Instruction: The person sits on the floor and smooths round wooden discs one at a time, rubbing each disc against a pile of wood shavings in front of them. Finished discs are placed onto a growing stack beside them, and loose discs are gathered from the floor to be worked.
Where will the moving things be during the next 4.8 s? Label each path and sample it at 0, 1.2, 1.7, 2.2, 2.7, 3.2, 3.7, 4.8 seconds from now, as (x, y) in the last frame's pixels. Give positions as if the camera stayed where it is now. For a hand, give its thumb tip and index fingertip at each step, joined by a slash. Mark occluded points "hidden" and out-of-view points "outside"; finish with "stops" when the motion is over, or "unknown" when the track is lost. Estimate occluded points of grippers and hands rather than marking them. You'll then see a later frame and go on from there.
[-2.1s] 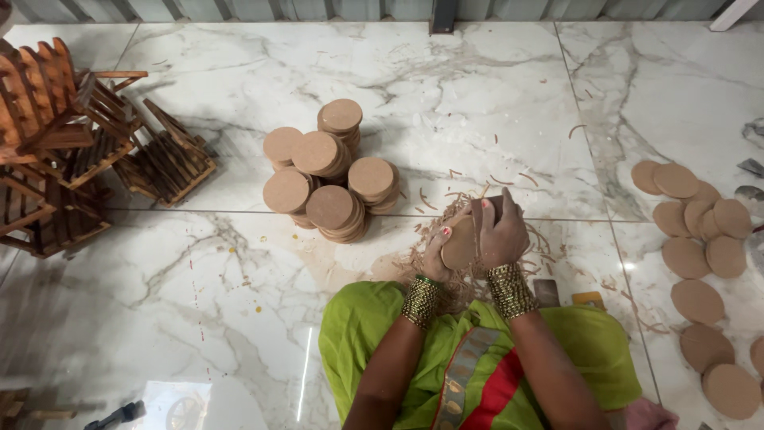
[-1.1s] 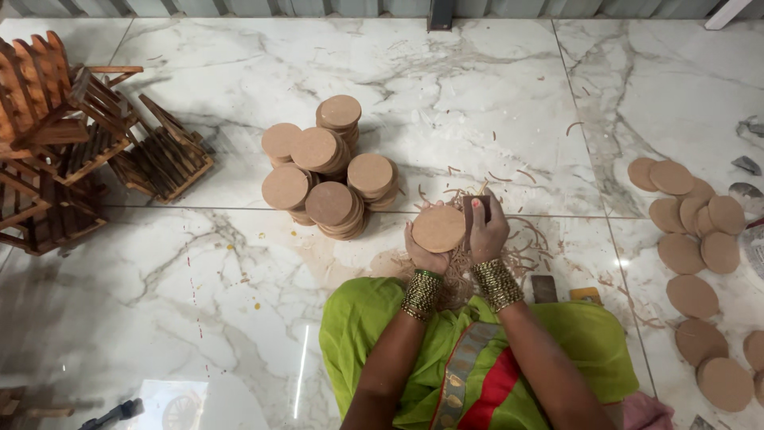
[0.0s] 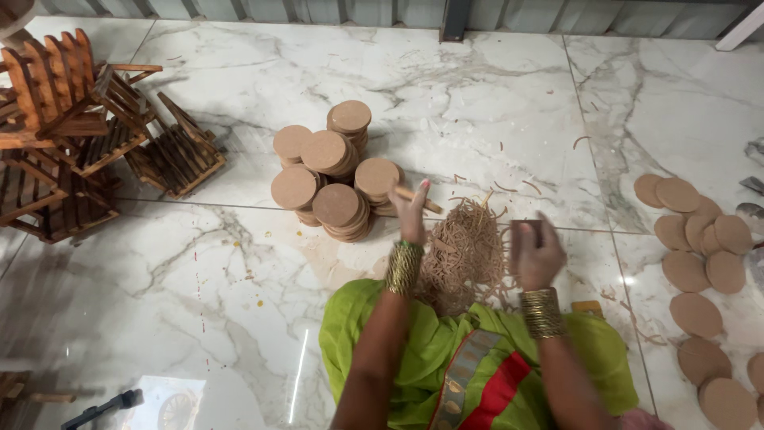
round wooden disc: (418, 199) (374, 172) stops
round wooden disc: hidden hidden hidden (594, 259) (444, 254) (445, 251) (449, 243) (476, 255)
dark sandpaper piece: (525, 232) hidden hidden (619, 278) (471, 267) (454, 238) (470, 249) (506, 228)
left hand: (428, 182)/(395, 172) (429, 222)/(410, 184) (443, 234)/(428, 200) (476, 253)/(467, 224) (425, 222)/(441, 223) (433, 226)/(454, 233) (419, 223)/(444, 227) (458, 217)/(456, 237)
right hand: (526, 224)/(541, 211) (673, 426)/outside (664, 419)/(678, 425) (614, 262)/(628, 257) (454, 270)/(466, 248) (445, 239)/(451, 225) (456, 248)/(469, 233) (495, 226)/(495, 216)

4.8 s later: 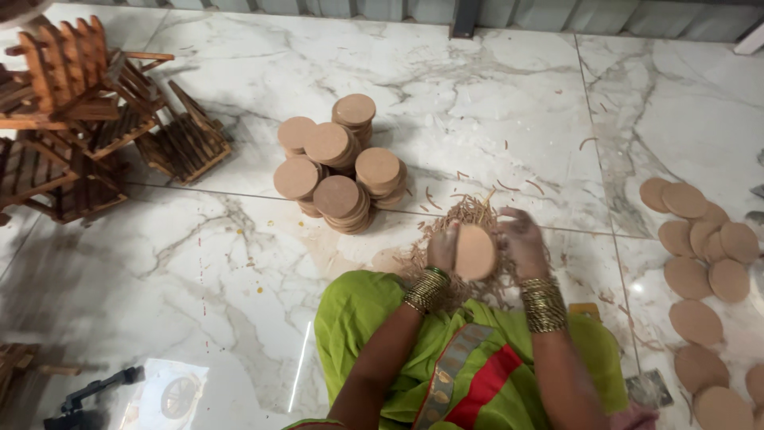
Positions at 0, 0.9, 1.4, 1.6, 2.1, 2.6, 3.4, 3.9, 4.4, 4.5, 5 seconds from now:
round wooden disc: (474, 252) (379, 164) stops
round wooden disc: (700, 369) (700, 369) (700, 369) (700, 369) (684, 344) (594, 276) (517, 237) (454, 242) (460, 251) (463, 249) (466, 258)
round wooden disc: (721, 410) (721, 410) (721, 410) (721, 410) (707, 380) (684, 359) stops
dark sandpaper piece: (506, 227) hidden hidden hidden hidden hidden (546, 242) (515, 230) (467, 229) (473, 229) (461, 230)
left hand: (459, 215)/(456, 234) (388, 172)/(385, 143) (395, 195)/(384, 159) (395, 203)/(382, 167) (393, 214)/(381, 182) (382, 219)/(369, 187) (461, 233)/(462, 229) (437, 214)/(439, 227) (435, 215)/(444, 225) (435, 215)/(444, 228) (444, 222)/(452, 232)
right hand: (496, 225)/(496, 214) (621, 404)/(635, 403) (638, 417)/(658, 420) (628, 414)/(647, 418) (660, 308)/(674, 310) (599, 253)/(619, 254) (525, 248)/(531, 234) (505, 218)/(495, 215) (466, 215)/(453, 227) (477, 208)/(453, 222) (448, 220)/(450, 233)

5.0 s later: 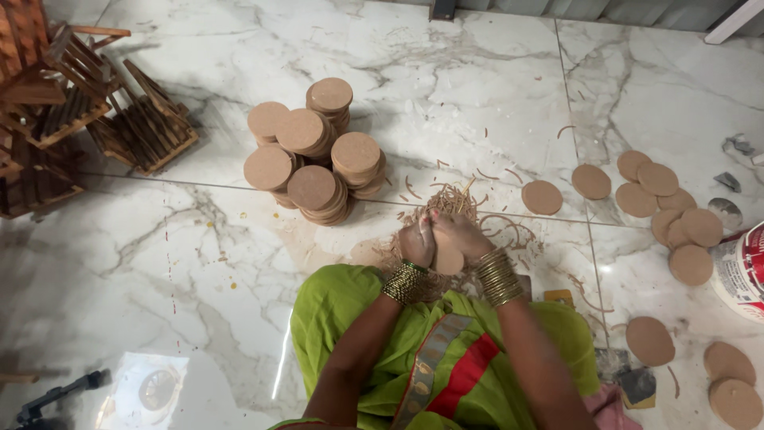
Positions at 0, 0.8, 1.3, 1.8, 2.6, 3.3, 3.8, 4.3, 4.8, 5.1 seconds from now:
round wooden disc: (446, 248) (431, 230) (444, 239) (434, 234) (433, 213) (438, 237) (411, 231) (449, 231) (351, 155) (345, 155)
dark sandpaper piece: (442, 220) (468, 217) (453, 211) (448, 211) (457, 224) (447, 206) (424, 244) (457, 215) (571, 247) (553, 217)
left hand: (424, 212)/(432, 221) (403, 199)/(416, 212) (419, 201)/(427, 212) (403, 200)/(423, 212) (398, 199)/(413, 198) (412, 196)/(427, 213) (426, 206)/(442, 194) (452, 212)/(450, 192) (394, 165)/(381, 124) (374, 168)/(368, 134)
right hand: (428, 210)/(430, 223) (451, 209)/(456, 204) (447, 190)/(431, 212) (447, 199)/(430, 209) (440, 224)/(450, 216) (437, 201)/(437, 211) (413, 235)/(422, 212) (460, 183)/(457, 183) (553, 228)/(555, 223) (530, 211)/(549, 206)

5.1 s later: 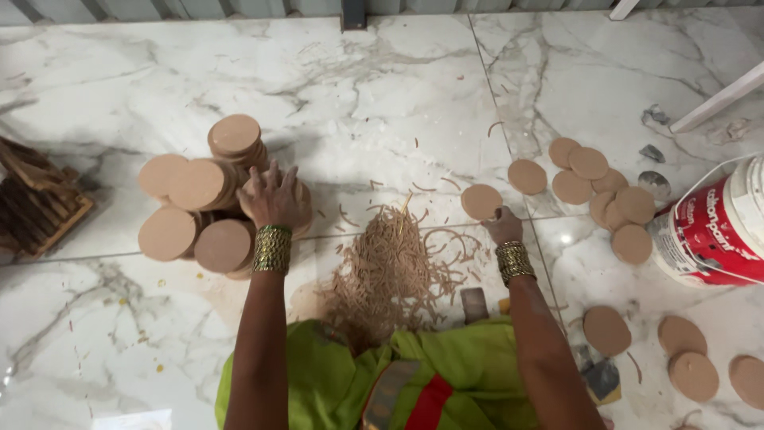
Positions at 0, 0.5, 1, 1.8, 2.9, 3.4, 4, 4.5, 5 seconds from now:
round wooden disc: (481, 202) (478, 209) (446, 229) (375, 269) (377, 267) (369, 254) (391, 271) (380, 268) (398, 273)
dark sandpaper piece: (498, 215) (485, 203) (476, 235) (383, 236) (387, 249) (395, 256) (385, 235) (390, 245) (383, 238)
left hand: (308, 198)/(294, 163) (298, 211)/(285, 171) (363, 208)/(333, 185) (351, 233)/(367, 241) (342, 229)/(369, 235) (334, 229)/(363, 230) (358, 228)/(376, 239) (355, 230)/(375, 236) (369, 225)/(378, 226)
right hand: (475, 213)/(492, 204) (465, 217)/(494, 190) (456, 227)/(463, 218) (366, 239)/(382, 238) (379, 234)/(366, 234) (384, 251)/(395, 239) (374, 220)/(372, 238) (388, 225)/(373, 236) (365, 239)/(367, 219)

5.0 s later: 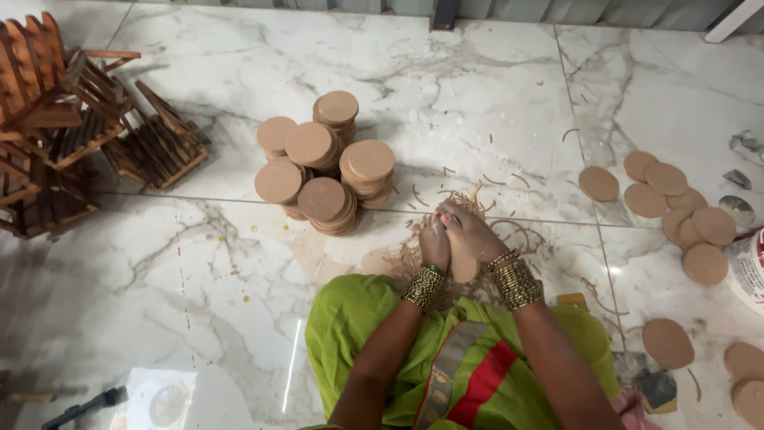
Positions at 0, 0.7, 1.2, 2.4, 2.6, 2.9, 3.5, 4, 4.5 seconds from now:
round wooden disc: (461, 254) (435, 232) (449, 250) (435, 234) (430, 236) (452, 244) (457, 256) (446, 238) (441, 238)
left hand: (435, 209)/(441, 214) (425, 212)/(429, 207) (429, 205)/(438, 215) (426, 209)/(443, 216) (434, 209)/(449, 217) (428, 208)/(444, 217) (439, 213)/(446, 227) (431, 211)/(444, 231) (416, 211)/(435, 221)
right hand: (437, 217)/(438, 201) (431, 238)/(427, 208) (429, 232)/(426, 205) (433, 239)/(432, 213) (427, 240)/(429, 212) (473, 201)/(448, 199) (451, 220)/(457, 232) (437, 228)/(455, 223) (453, 225)/(453, 222)

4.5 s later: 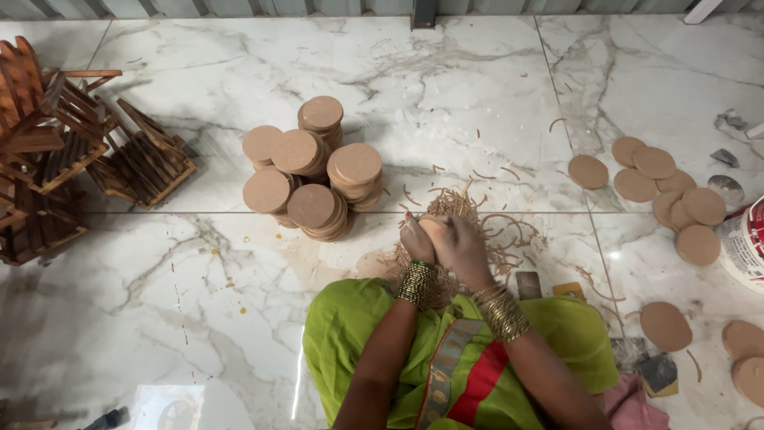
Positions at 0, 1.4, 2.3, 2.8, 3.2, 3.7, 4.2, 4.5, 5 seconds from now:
round wooden disc: (434, 235) (438, 244) (418, 235) (417, 225) (426, 218) (444, 232) (395, 172) (347, 168) (334, 168)
dark sandpaper piece: (449, 228) (437, 221) (438, 261) (442, 238) (445, 221) (449, 199) (528, 237) (531, 244) (531, 246)
left hand: (408, 211)/(428, 219) (409, 212)/(435, 215) (407, 203)/(427, 213) (410, 208)/(429, 189) (407, 212)/(424, 188) (437, 216)/(452, 197) (427, 168)/(408, 140) (382, 170)/(368, 142) (372, 173)/(353, 135)
right hand: (445, 222)/(445, 219) (427, 208)/(425, 221) (434, 259)/(427, 245) (411, 261)/(408, 232) (399, 255)/(391, 223) (436, 194)/(438, 174) (523, 220)/(510, 217) (521, 229)/(510, 228) (520, 232)/(511, 230)

